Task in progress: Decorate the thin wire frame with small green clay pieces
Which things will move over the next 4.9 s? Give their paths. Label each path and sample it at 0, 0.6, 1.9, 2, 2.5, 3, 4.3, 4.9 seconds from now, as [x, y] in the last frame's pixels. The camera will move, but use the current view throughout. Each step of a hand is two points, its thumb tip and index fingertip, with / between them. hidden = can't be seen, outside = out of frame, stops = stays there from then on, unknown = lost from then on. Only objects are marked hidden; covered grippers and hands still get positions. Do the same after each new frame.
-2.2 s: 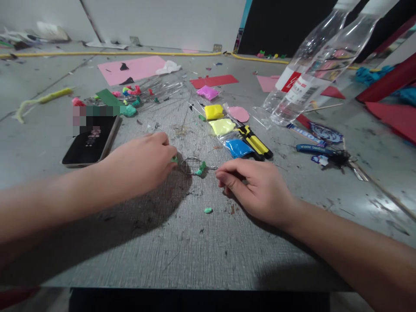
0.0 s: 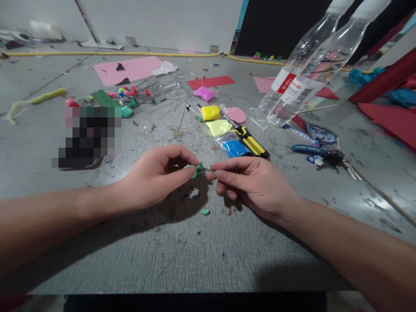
flattened green clay lump: [193, 172] [187, 157] [175, 151] stops
tiny green clay bit: hidden [219, 168] hidden hidden hidden hidden [202, 197] [202, 198]
left hand: [198, 174]/[197, 169] [187, 152]/[186, 148] [212, 198]/[203, 203] [213, 197]/[202, 200] [213, 198]/[205, 203] [214, 202]/[199, 205] [210, 199]/[198, 201] [203, 205]/[191, 202]
right hand: [212, 172]/[209, 169] [215, 169]/[209, 163] [208, 181]/[217, 189] [212, 172]/[215, 188] [211, 186]/[203, 194] [205, 197]/[201, 202] [208, 198]/[194, 198] [202, 202]/[200, 203]

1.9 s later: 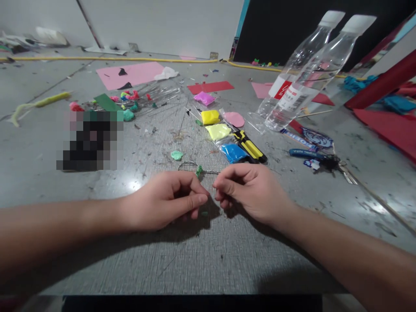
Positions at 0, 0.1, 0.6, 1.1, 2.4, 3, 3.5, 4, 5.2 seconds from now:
small green clay piece: [204, 213] [204, 213] [204, 213] [204, 213] [204, 213] [204, 213] [204, 213] hidden [203, 178]
tiny green clay bit: hidden hidden hidden hidden [201, 200] [201, 201] [201, 202] [210, 184] [214, 192]
left hand: [211, 201]/[202, 206] [212, 200]/[201, 203] [212, 201]/[205, 206] [213, 205]/[199, 208] [209, 202]/[197, 204] [203, 208]/[191, 205] [205, 208]/[191, 206] [205, 224]/[200, 220] [208, 183]/[208, 183]
right hand: [207, 184]/[216, 192] [211, 176]/[214, 191] [210, 189]/[202, 197] [204, 200]/[200, 205] [207, 201]/[194, 201] [201, 205]/[199, 206] [195, 208]/[206, 195] [205, 185]/[208, 190] [219, 183]/[215, 202]

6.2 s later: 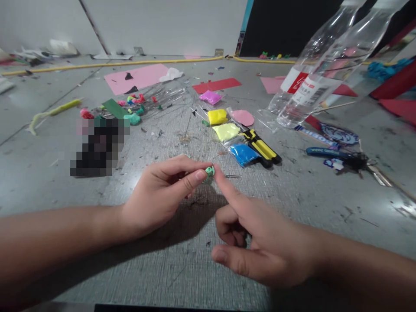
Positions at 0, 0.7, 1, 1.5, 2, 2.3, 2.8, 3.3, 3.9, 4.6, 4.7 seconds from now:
small green clay piece: [209, 172] [210, 174] [210, 173] [208, 174] [208, 174] [219, 187] [221, 197] [218, 205] [217, 212] [215, 218] [215, 218]
left hand: [208, 175]/[219, 171] [216, 178]/[213, 174] [218, 178]/[208, 178] [218, 175]/[210, 177] [217, 177]/[211, 176] [227, 190]/[218, 192] [224, 206]/[220, 201] [219, 212]/[217, 209] [207, 217]/[220, 225] [186, 162]/[187, 157] [187, 163]/[187, 157]
right hand: [206, 260]/[210, 164] [207, 268]/[208, 166] [208, 267]/[209, 165] [213, 255]/[203, 166] [217, 240]/[200, 172] [221, 199]/[214, 187] [221, 203]/[223, 204] [229, 200]/[225, 202] [228, 188]/[226, 194] stops

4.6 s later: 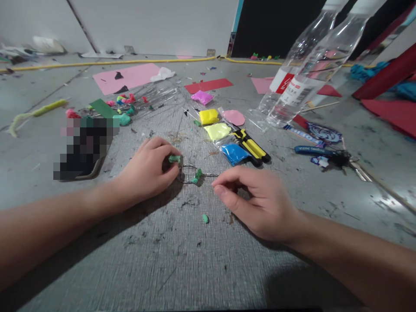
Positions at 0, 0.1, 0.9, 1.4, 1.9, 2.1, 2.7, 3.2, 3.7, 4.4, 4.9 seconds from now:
flattened green clay lump: [174, 159] [173, 159] [198, 197] [178, 165] [191, 182] [194, 191] [196, 197] [193, 194] [188, 177] [178, 163] [198, 188]
left hand: [177, 163]/[179, 158] [178, 164]/[178, 159] [202, 202]/[205, 196] [183, 168]/[186, 163] [194, 188]/[197, 181] [196, 198]/[200, 193] [199, 205]/[201, 199] [197, 201]/[198, 198] [193, 180]/[192, 178] [181, 156]/[178, 163] [197, 192]/[200, 192]
right hand: [216, 190]/[213, 195] [215, 190]/[213, 194] [207, 201]/[207, 208] [218, 176]/[221, 189] [209, 188]/[207, 196] [206, 196]/[202, 199] [203, 202]/[200, 204] [210, 188]/[207, 187] [208, 184]/[214, 182] [202, 194]/[212, 199] [205, 193]/[200, 189]

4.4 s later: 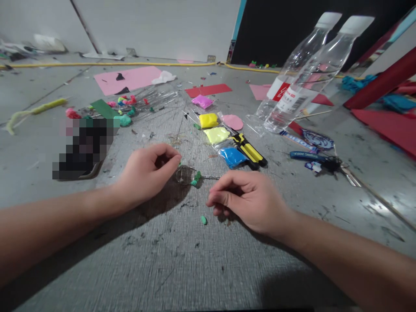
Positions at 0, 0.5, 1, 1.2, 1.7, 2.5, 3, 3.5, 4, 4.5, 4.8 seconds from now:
flattened green clay lump: [179, 165] [199, 190] [196, 194] [196, 196] [195, 192] [195, 185] [196, 190] [196, 194] [194, 187] [192, 182] [191, 179]
left hand: [181, 158]/[178, 165] [197, 194]/[199, 194] [200, 200]/[202, 199] [199, 201]/[203, 200] [196, 197]/[200, 196] [195, 190]/[197, 188] [195, 195]/[202, 193] [197, 199]/[202, 199] [196, 191]/[199, 192] [195, 186]/[197, 185] [192, 183]/[195, 181]
right hand: [202, 195]/[211, 201] [204, 195]/[200, 190] [203, 199]/[203, 201] [205, 197]/[203, 200] [209, 196]/[212, 196] [210, 194]/[219, 190] [204, 200]/[212, 196] [197, 208]/[207, 202] [209, 189]/[218, 188] [209, 180]/[211, 177] [205, 179]/[213, 182]

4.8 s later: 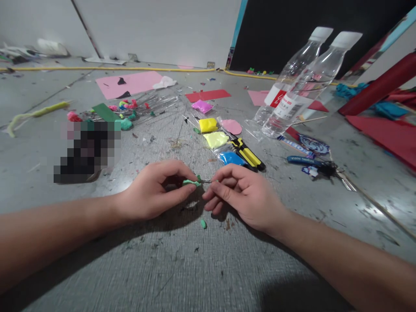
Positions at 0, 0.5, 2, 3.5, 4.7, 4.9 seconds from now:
flattened green clay lump: [192, 183] [191, 182] [186, 184] [170, 171] stops
left hand: [193, 187]/[195, 185] [192, 186]/[195, 184] [187, 186]/[195, 183] [192, 199]/[195, 208] [199, 196]/[196, 205] [199, 197]/[196, 206]
right hand: [206, 183]/[213, 186] [206, 185]/[206, 189] [207, 183]/[210, 195] [202, 193]/[204, 188] [210, 191]/[202, 197] [205, 200]/[204, 206]

